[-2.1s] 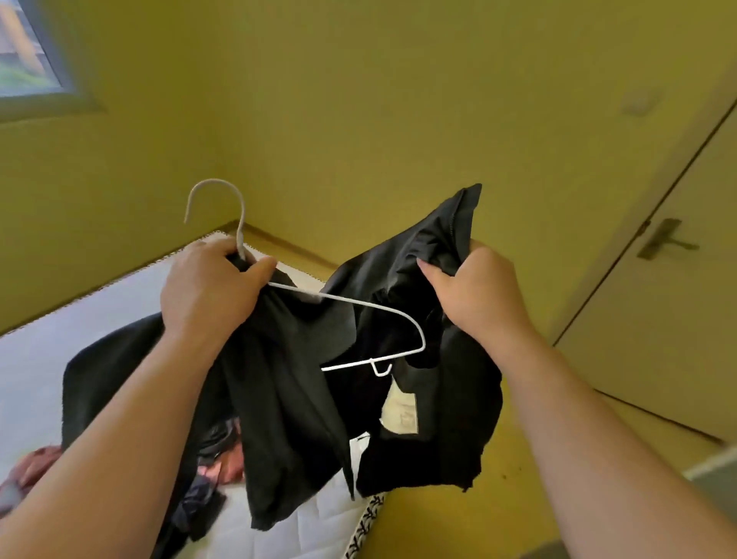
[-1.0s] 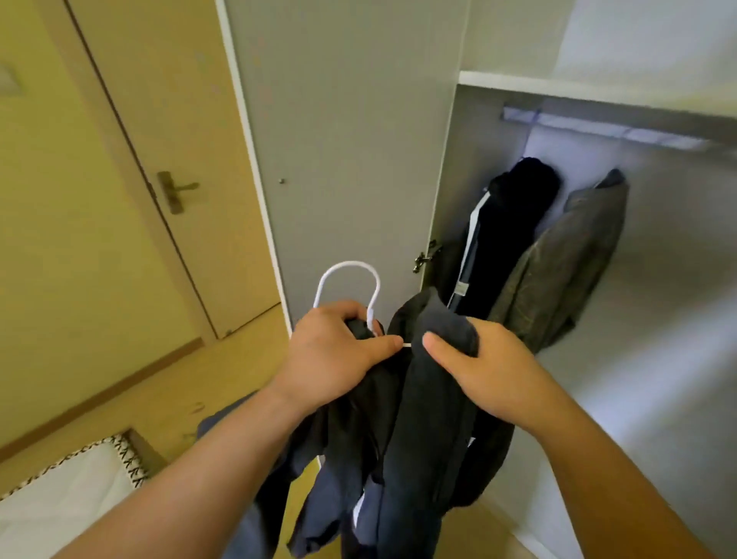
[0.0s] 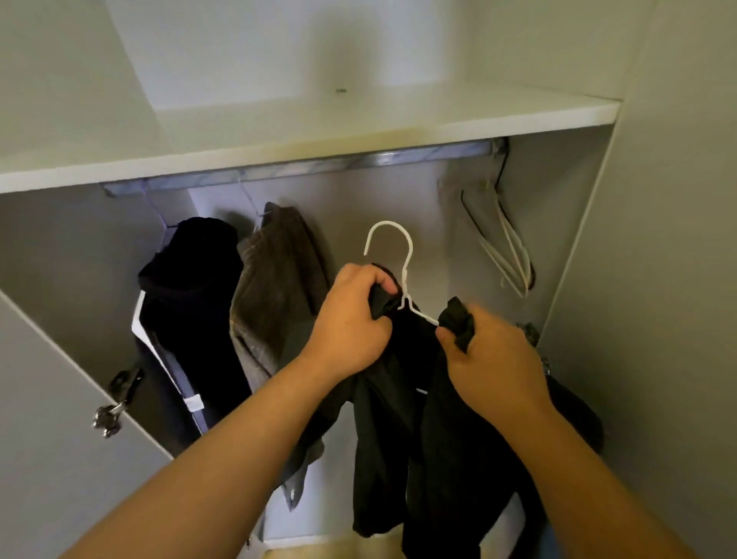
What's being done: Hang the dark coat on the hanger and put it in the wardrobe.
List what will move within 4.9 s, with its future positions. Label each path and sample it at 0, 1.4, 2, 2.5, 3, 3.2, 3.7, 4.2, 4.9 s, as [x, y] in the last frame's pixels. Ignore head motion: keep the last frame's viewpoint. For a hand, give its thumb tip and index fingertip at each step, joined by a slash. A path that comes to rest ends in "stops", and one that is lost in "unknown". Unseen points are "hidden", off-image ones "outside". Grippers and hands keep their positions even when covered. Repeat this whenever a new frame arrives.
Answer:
dark coat: [432, 426] [384, 319] [389, 295] [390, 313] [385, 298] [382, 306] [381, 295] [382, 297] [404, 312]
white wire hanger: [409, 317] [447, 212] [431, 197] [421, 218] [410, 235] stops
left hand: [377, 321]/[393, 293] [397, 235]/[391, 220] [381, 226]/[370, 209] [379, 251]/[374, 232] [382, 262]/[374, 257] [390, 282]/[376, 269] [364, 309]/[362, 300] [368, 330]/[366, 323] [387, 391]/[388, 368]
right hand: [438, 328]/[452, 335] [421, 230]/[431, 219] [414, 210]/[423, 194] [413, 223]/[424, 213] [428, 251]/[425, 268] [425, 272]/[420, 279] [399, 289]/[407, 294] [402, 327]/[410, 333] [389, 407]/[401, 403]

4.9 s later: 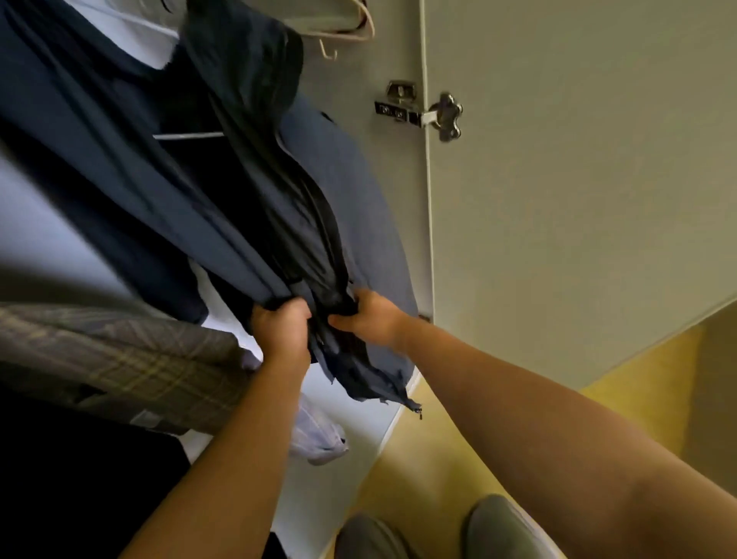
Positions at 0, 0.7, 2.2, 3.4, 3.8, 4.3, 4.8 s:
dark coat: [236, 196] [279, 264] [266, 280] [282, 282] [283, 285] [263, 287] [325, 368]
left hand: [305, 308]/[280, 286] [303, 326]/[301, 324] [323, 356]/[326, 354] [325, 361]/[323, 364] [328, 357]/[323, 362] [314, 356]/[308, 361] [296, 313]/[300, 315]
right hand: [327, 319]/[333, 305] [376, 370]/[378, 372] [343, 370]/[347, 361] [337, 389]/[338, 390] [339, 377]/[350, 373] [351, 371]/[351, 374] [343, 338]/[345, 344]

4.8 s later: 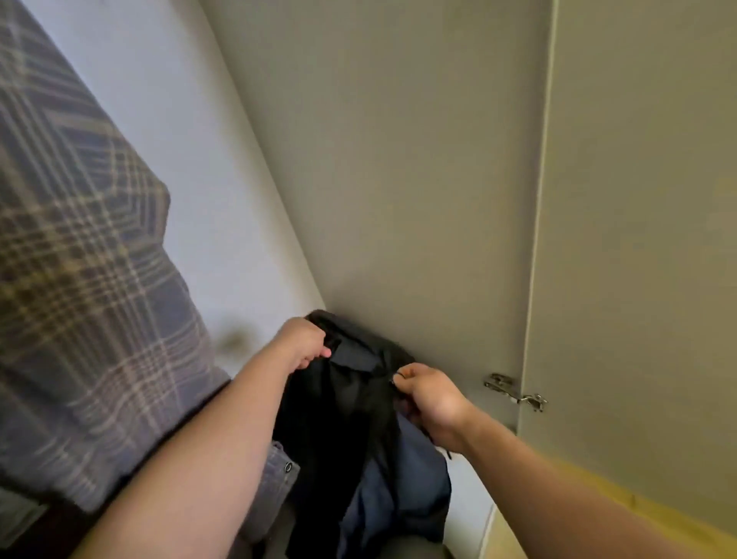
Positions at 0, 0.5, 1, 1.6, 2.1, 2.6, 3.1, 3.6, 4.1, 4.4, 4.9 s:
dark coat: [363, 444] [398, 453] [376, 441] [379, 426] [371, 429] [355, 377] [336, 301] [277, 195] [272, 143] [287, 143] [324, 171]
left hand: [317, 352]/[324, 353] [392, 391]/[386, 396] [324, 394]/[306, 399] [331, 394]/[329, 389] [304, 378]/[305, 396] [223, 278]/[232, 262] [186, 193]/[171, 212] outside outside [164, 23]/outside [66, 44]/[62, 93]
right hand: [395, 382]/[401, 388] [441, 435]/[439, 437] [443, 426]/[454, 428] [432, 417]/[432, 416] [422, 397]/[424, 390] [403, 267]/[404, 261] [398, 139]/[387, 138] outside outside outside outside

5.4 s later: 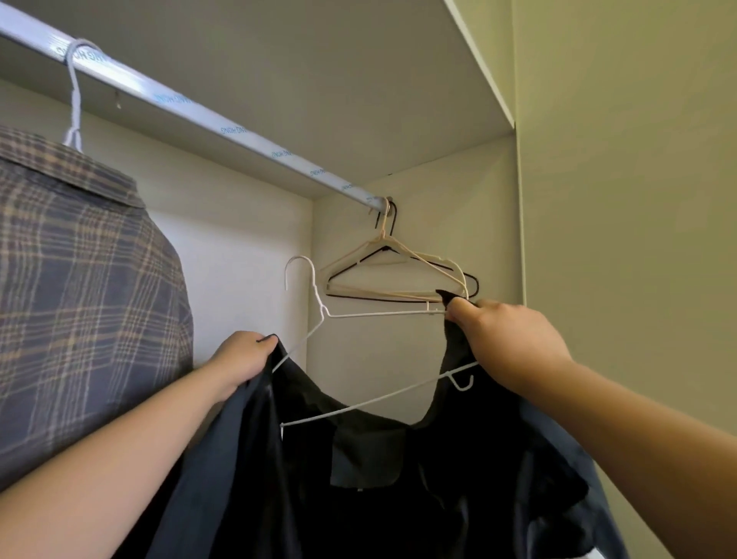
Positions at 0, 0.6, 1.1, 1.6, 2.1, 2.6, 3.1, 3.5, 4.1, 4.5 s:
dark coat: [380, 478] [393, 483] [399, 484] [351, 454] [372, 445] [373, 437] [372, 416] [352, 378] [336, 361] [331, 373]
white wire hanger: [340, 352] [332, 342] [344, 382] [336, 354] [342, 302] [357, 286] [362, 267] [357, 218] [326, 184] [306, 215]
left hand: [273, 336]/[268, 363] [310, 294]/[313, 316] [342, 324]/[328, 348] [341, 299]/[319, 327] [344, 289]/[323, 321] [332, 303]/[344, 277] [344, 347]/[334, 328] [298, 246]/[268, 243] [302, 266]/[289, 253] [308, 288]/[295, 261]
right hand: [464, 323]/[450, 308] [437, 313]/[449, 319] [470, 296]/[453, 300] [447, 282]/[430, 269] [414, 316]/[437, 333] [405, 301]/[415, 311] [416, 282]/[427, 292] [408, 237]/[419, 253] [375, 196]/[381, 208] [351, 221]/[364, 225]

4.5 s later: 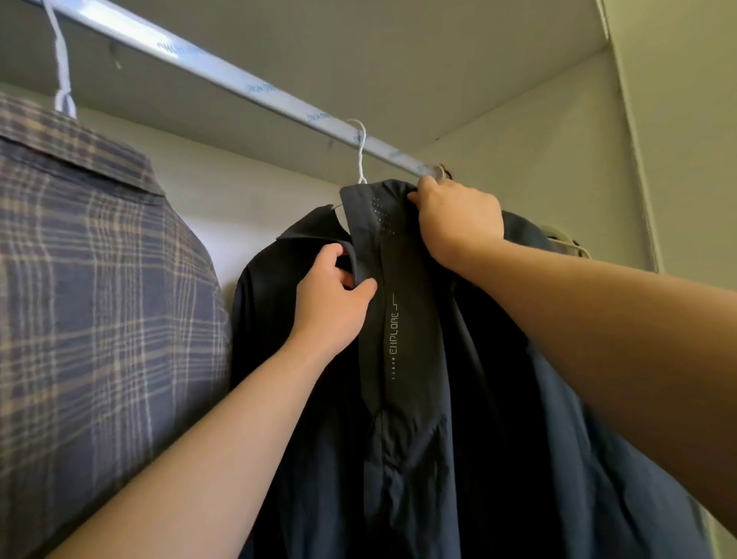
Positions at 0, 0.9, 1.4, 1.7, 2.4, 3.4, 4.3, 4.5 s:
dark coat: [415, 380] [378, 411] [389, 427] [384, 449] [379, 482] [392, 480] [393, 485] [394, 492]
white wire hanger: [362, 184] [377, 320] [377, 320] [377, 320] hidden hidden hidden hidden
left hand: [373, 276]/[353, 245] [397, 367]/[379, 351] [422, 420]/[419, 422] [394, 427]/[415, 428] outside outside outside outside
right hand: [416, 186]/[429, 191] [358, 480]/[399, 464] [423, 474]/[416, 469] [421, 514]/[430, 509] outside outside outside outside

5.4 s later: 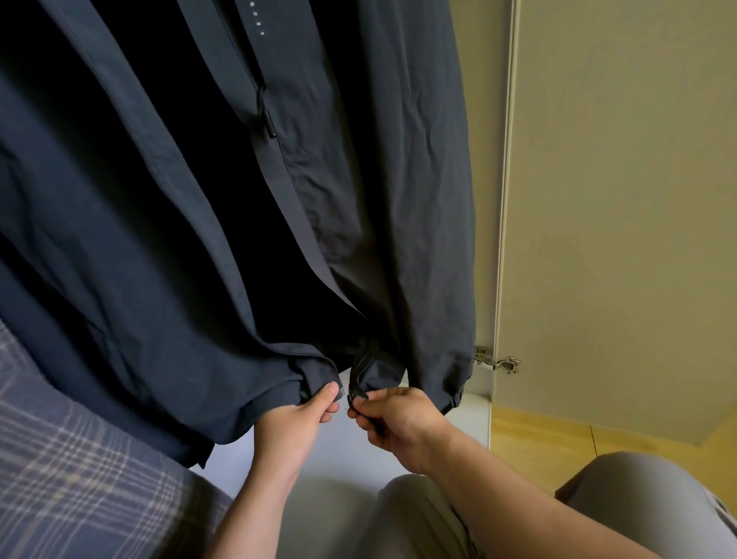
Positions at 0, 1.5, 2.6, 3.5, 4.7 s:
dark coat: [248, 213] [245, 209] [238, 221] [239, 228] [250, 242]
left hand: [333, 385]/[338, 405] [338, 391]/[341, 407] [330, 397]/[330, 413] [320, 396]/[320, 389] [322, 398]/[352, 451]
right hand: [355, 406]/[355, 405] [353, 396]/[359, 398] [340, 413]/[335, 389] [335, 388]/[345, 392] [335, 351]/[349, 355]

